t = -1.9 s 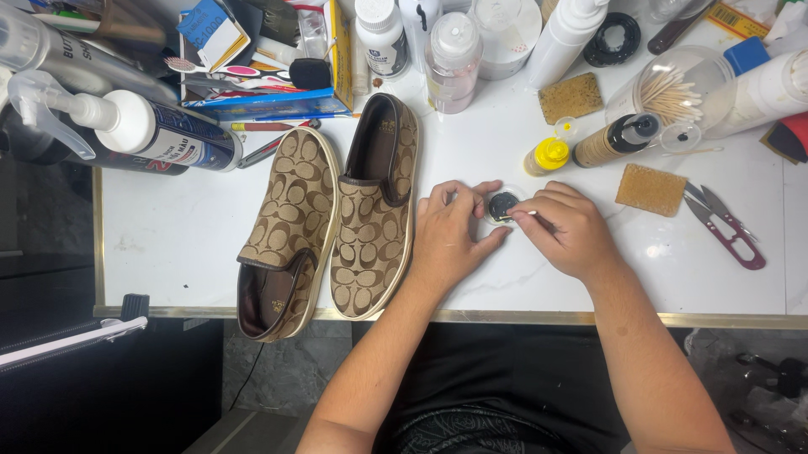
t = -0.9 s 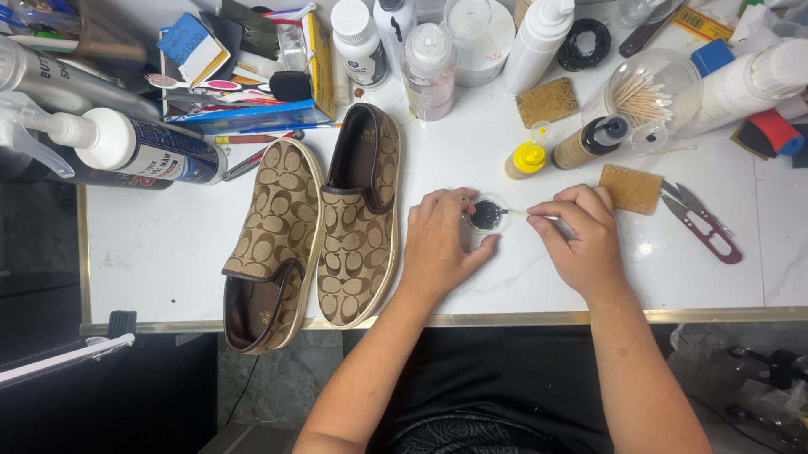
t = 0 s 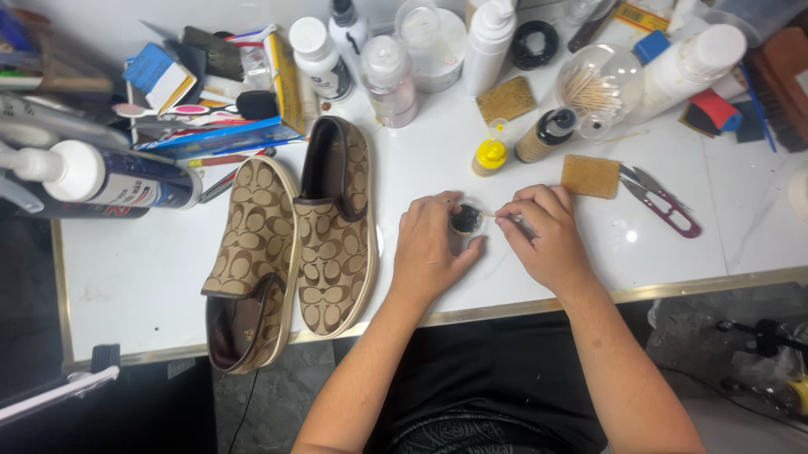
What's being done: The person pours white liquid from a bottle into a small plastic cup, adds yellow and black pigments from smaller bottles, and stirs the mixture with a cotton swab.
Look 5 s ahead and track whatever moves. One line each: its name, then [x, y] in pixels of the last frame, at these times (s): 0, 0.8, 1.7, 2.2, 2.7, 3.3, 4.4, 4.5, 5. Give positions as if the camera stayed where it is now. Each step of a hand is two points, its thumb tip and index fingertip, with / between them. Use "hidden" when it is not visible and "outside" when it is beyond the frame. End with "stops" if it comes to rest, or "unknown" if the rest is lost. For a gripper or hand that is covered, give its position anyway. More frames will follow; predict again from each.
small plastic cup of black paint: [466, 221] [631, 214] [707, 171] stops
black-stained cotton swab: [497, 217] [729, 194] stops
left hand: [480, 243]/[459, 194] [641, 247]/[647, 191] outside outside outside outside outside outside outside
right hand: [500, 224]/[504, 217] [718, 252]/[741, 235] outside outside outside outside outside outside outside

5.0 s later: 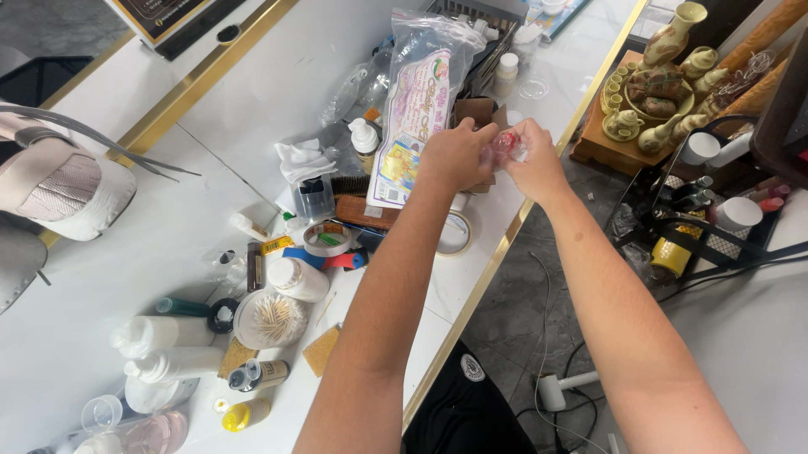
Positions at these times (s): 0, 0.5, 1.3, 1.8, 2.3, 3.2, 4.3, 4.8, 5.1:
clear plastic bag of cups with red print: [506, 146] [504, 145] [494, 153] [489, 176] hidden hidden hidden hidden hidden
small clear plastic mixing cup: hidden hidden hidden [359, 451] outside outside outside stops
white bottle with tan label: [162, 335] [162, 335] [162, 335] [162, 335] [162, 335] [162, 335] [170, 324] [333, 445] [326, 449]
left hand: [487, 164]/[490, 135] [488, 153]/[474, 144] [477, 165]/[469, 156] [340, 443]/[350, 444] outside outside outside outside outside
right hand: [496, 156]/[507, 143] [491, 158]/[512, 141] [492, 162]/[492, 145] [510, 202]/[517, 185] [207, 408]/[193, 387] outside [145, 370]/[115, 344] outside/[282, 443] outside

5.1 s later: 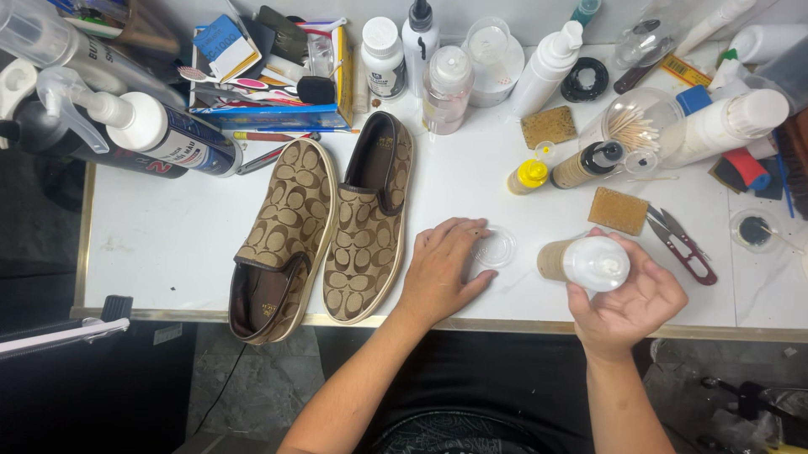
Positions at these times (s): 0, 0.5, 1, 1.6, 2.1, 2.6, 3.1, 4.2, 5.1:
white bottle with tan label: [585, 262] [590, 277] [575, 301] [582, 309] [572, 275] [568, 239] [568, 233] [556, 237] [623, 237]
left hand: [491, 278]/[486, 233] [541, 291]/[510, 291] [579, 327]/[564, 304] [574, 318]/[607, 291] [504, 229]/[510, 205] [509, 266]/[489, 203] [508, 265]/[485, 198] stops
right hand: [568, 281]/[643, 267] [550, 285]/[598, 242] [536, 319]/[567, 268] [539, 332]/[546, 286] [546, 294]/[570, 242] [564, 256]/[563, 219] [561, 245]/[550, 214] [545, 254]/[555, 213] [591, 250]/[683, 219]

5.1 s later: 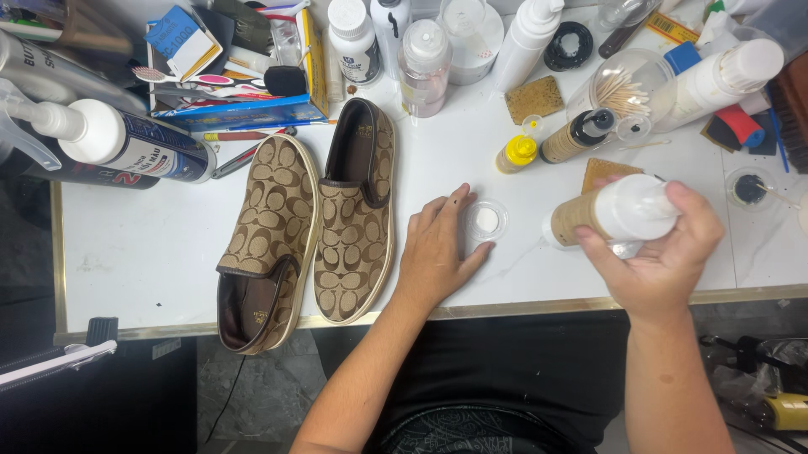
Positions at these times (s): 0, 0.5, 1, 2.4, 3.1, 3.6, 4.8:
white bottle with tan label: [610, 213] [721, 27] [617, 6] [479, 81] [501, 69] stops
left hand: [490, 249]/[463, 186] [488, 250]/[466, 188] [508, 131]/[479, 79] [509, 211]/[514, 188] [559, 310]/[578, 300] [554, 314]/[579, 309] [583, 154]/[566, 176]
right hand: [578, 229]/[673, 192] [725, 49]/[759, 3] [612, 30]/outside [489, 107]/[487, 35] [580, 312]/[573, 289] [582, 317]/[579, 303] [793, 157]/[757, 211]

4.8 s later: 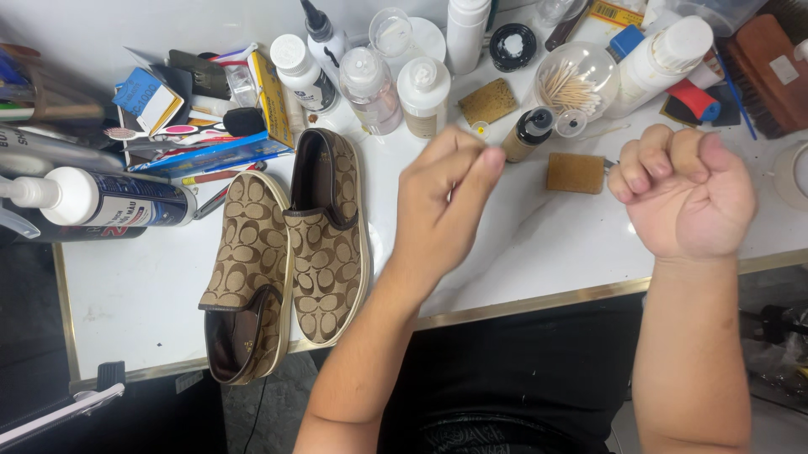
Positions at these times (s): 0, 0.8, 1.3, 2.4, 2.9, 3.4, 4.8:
clear lid of cotton swab tub: [577, 78] [591, 69] [597, 60] [600, 45] [564, 57] stops
white-tipped cotton swab: hidden hidden hidden hidden [564, 98] [542, 181] [527, 182]
small yellow pigment bottle: [475, 159] [475, 159] [475, 159] [475, 159] [475, 159] [475, 159] [490, 168]
left hand: [500, 163]/[493, 185] [564, 72]/[540, 58] [593, 61]/[550, 33] [570, 59]/[568, 42] [570, 104]/[561, 93] [481, 180]/[457, 144] [494, 180]/[483, 141]
right hand: [721, 135]/[700, 191] [573, 127]/[599, 86] [574, 131]/[619, 66] [581, 116]/[607, 67] [624, 142]/[635, 119] [544, 187]/[546, 175] [528, 181]/[531, 178]

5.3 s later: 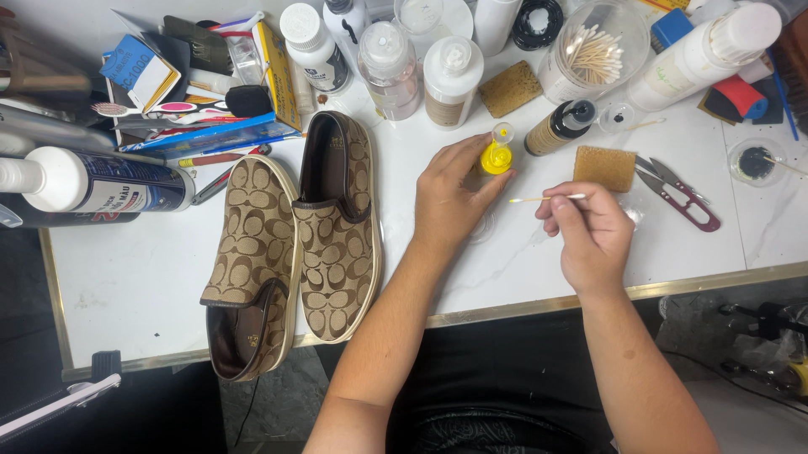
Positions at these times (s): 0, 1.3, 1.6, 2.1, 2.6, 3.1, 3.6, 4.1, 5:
white-tipped cotton swab: [547, 198] [490, 226] [488, 231] [489, 225] [492, 224] [484, 222] stops
left hand: [511, 176]/[492, 134] [482, 255]/[458, 204] stops
right hand: [557, 200]/[549, 195] [495, 231]/[490, 226] [496, 230]/[492, 225] [491, 226]/[492, 223] [491, 224]/[491, 220] [484, 224]/[486, 221] stops

